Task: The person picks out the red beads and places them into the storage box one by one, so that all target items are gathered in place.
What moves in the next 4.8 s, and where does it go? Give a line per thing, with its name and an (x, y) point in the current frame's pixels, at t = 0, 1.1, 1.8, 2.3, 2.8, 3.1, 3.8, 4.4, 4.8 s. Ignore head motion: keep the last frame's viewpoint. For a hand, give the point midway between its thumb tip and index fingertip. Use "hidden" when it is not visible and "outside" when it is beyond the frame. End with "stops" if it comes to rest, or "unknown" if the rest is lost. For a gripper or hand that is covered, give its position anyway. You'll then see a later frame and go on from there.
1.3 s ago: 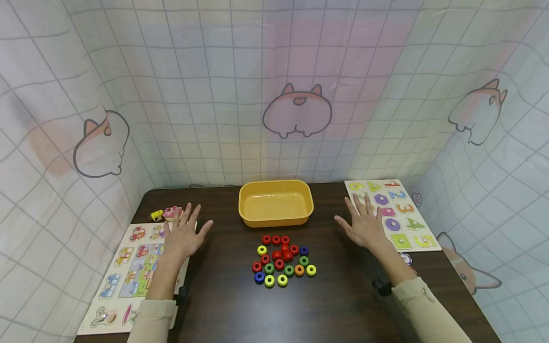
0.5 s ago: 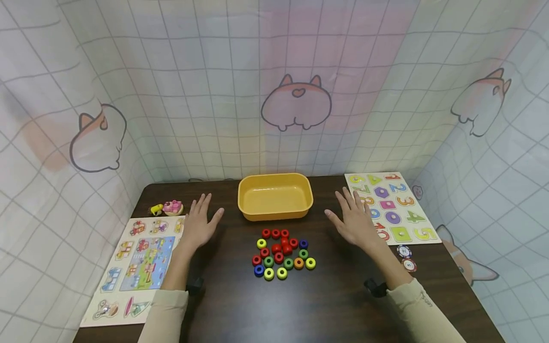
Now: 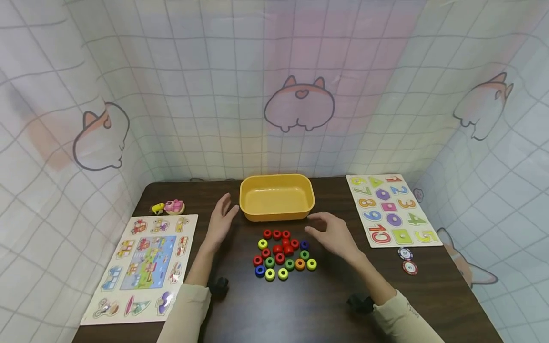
red bead: (288, 251) (285, 254) (285, 219) (268, 195) (253, 201) stops
red bead: (277, 250) (277, 250) (277, 250) (277, 250) (277, 250) (277, 250) (277, 250) (279, 249) (278, 224)
right hand: (305, 222) (282, 251) (284, 211) (267, 189) (252, 195) (252, 195) (273, 235) (276, 244) (276, 218)

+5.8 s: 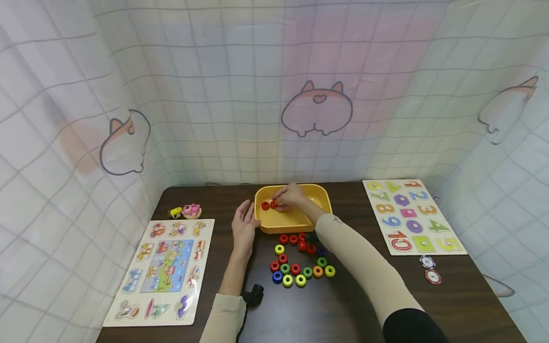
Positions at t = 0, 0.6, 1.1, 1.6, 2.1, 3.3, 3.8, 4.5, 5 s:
red bead: (303, 247) (303, 247) (303, 247) (301, 253) (301, 253) (284, 200) (281, 204) stops
right hand: (273, 199) (281, 200) (298, 232) (298, 248) (300, 251) (283, 196) (283, 197) (309, 230) (309, 239)

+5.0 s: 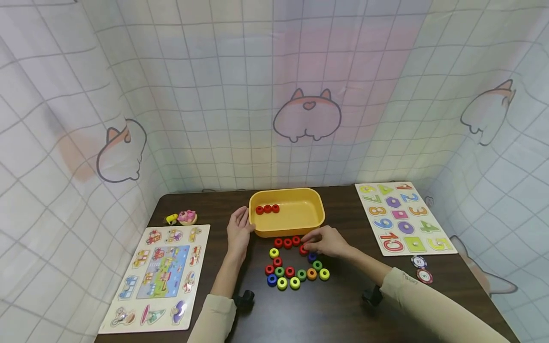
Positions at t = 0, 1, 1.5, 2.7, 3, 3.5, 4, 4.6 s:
red bead: (304, 251) (290, 207) (285, 207) stops
red bead: (290, 272) (290, 272) (290, 272) (290, 272) (289, 273) (291, 235) (293, 207) (293, 207)
right hand: (302, 242) (288, 203) (285, 202) (285, 256) (285, 261) (288, 226) (291, 200) (291, 201)

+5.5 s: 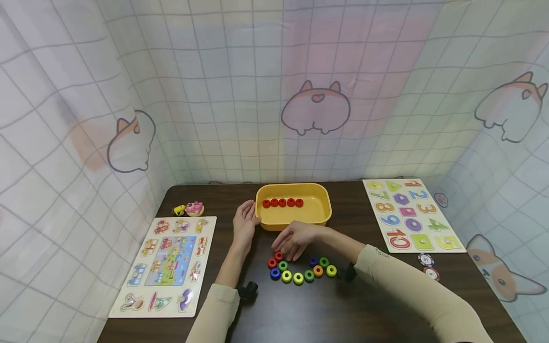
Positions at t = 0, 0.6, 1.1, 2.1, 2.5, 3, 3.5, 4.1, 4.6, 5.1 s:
red bead: (279, 256) (281, 254) (275, 212) (266, 219) stops
red bead: (272, 263) (272, 263) (272, 263) (272, 263) (272, 263) (269, 268) (275, 237) (276, 219) stops
right hand: (278, 244) (277, 245) (274, 205) (271, 207) (269, 247) (267, 258) (273, 229) (274, 212) (281, 207) (293, 233)

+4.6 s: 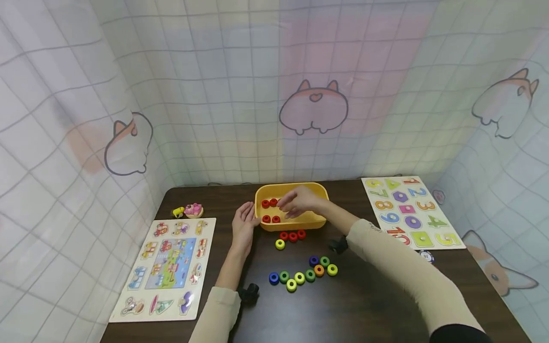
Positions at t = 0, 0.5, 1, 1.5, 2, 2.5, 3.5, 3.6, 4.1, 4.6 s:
red bead: (293, 236) (293, 236) (293, 251) (292, 250) (288, 213) (285, 219) stops
red bead: (301, 233) (301, 233) (301, 233) (301, 233) (301, 233) (301, 233) (301, 233) (301, 236) (302, 262) (302, 256)
right hand: (281, 207) (293, 233) (291, 244) (290, 241) (287, 207) (283, 210) (300, 238) (300, 240) (299, 249) (298, 246)

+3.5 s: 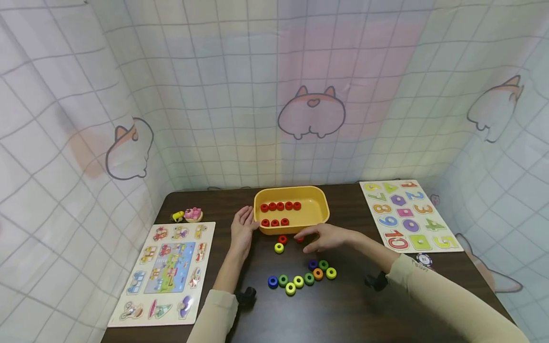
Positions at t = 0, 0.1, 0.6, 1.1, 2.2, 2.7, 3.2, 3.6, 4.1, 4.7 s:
red bead: (300, 238) (300, 239) (301, 265) (301, 260) (293, 221) stops
red bead: (283, 239) (283, 239) (283, 239) (283, 239) (283, 239) (283, 239) (295, 250) (299, 252) (304, 210) (299, 220)
right hand: (298, 241) (299, 243) (298, 252) (297, 249) (292, 210) (287, 239) (289, 246) (294, 242) (299, 206) (297, 215)

